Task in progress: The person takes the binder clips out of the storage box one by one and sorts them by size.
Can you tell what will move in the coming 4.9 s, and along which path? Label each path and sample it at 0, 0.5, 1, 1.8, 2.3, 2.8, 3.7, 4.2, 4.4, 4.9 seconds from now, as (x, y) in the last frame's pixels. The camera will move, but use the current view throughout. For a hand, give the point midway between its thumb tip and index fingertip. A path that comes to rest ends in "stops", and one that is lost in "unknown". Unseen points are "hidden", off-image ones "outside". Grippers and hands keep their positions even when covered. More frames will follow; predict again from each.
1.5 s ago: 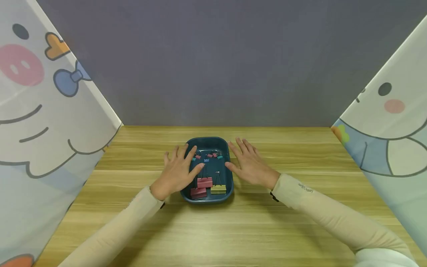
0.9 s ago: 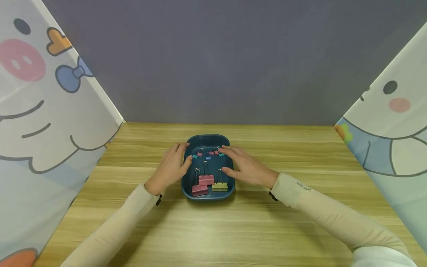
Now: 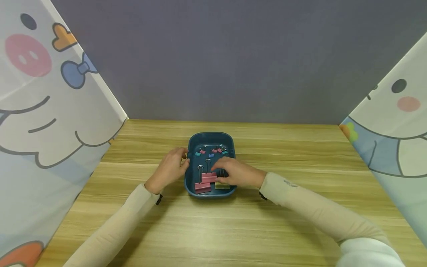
large pink binder clip: (209, 177) (209, 177) (209, 178) (210, 175) (217, 165) (228, 163) (247, 156) (249, 151) (248, 151) (244, 152)
right hand: (212, 179) (211, 181) (211, 181) (212, 180) (220, 171) (232, 169) (252, 161) (253, 154) (251, 154) (247, 156)

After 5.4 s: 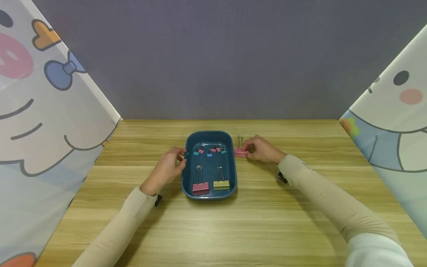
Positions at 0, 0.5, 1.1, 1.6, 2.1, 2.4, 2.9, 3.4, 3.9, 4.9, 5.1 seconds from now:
right hand: (245, 156) (245, 155) (239, 149) (228, 159) (218, 174) (215, 180) (211, 187) (218, 188) (221, 190) (219, 188) (219, 187)

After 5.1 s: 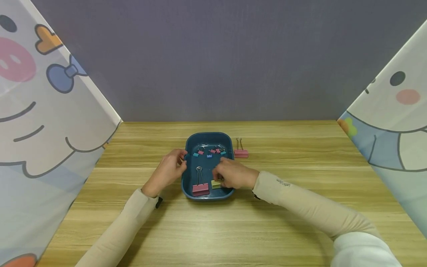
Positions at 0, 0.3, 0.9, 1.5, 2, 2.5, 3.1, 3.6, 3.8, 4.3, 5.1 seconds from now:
large yellow binder clip: (219, 183) (219, 183) (217, 182) (216, 173) (228, 164) (238, 157) (252, 153) (259, 151) (259, 153) stops
right hand: (218, 187) (219, 187) (219, 187) (218, 178) (231, 168) (242, 160) (256, 156) (262, 154) (263, 156) (261, 157) (259, 156)

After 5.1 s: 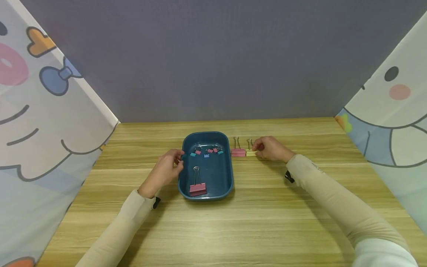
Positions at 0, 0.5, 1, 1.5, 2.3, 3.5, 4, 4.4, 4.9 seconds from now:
large pink binder clip: (197, 189) (197, 189) (197, 189) (197, 189) (197, 189) (197, 189) (198, 189) (199, 187) (203, 179)
right hand: (256, 154) (251, 149) (239, 152) (219, 167) (205, 179) (199, 192) (200, 193) (200, 192) (205, 182)

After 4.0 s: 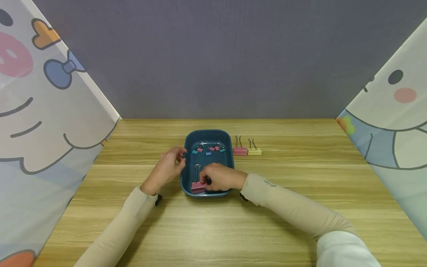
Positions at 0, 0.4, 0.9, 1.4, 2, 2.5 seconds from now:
large pink binder clip: (199, 187) (201, 185) (205, 177) (210, 173) (224, 166) (235, 159)
right hand: (202, 191) (202, 190) (207, 180) (214, 177) (229, 171) (241, 163)

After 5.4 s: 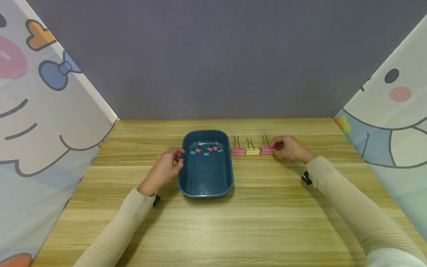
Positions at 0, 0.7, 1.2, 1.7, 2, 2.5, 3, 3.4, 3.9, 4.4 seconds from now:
right hand: (274, 153) (273, 153) (268, 148) (257, 147) (252, 149) (243, 150) (230, 151) (221, 153) (210, 155) (206, 155)

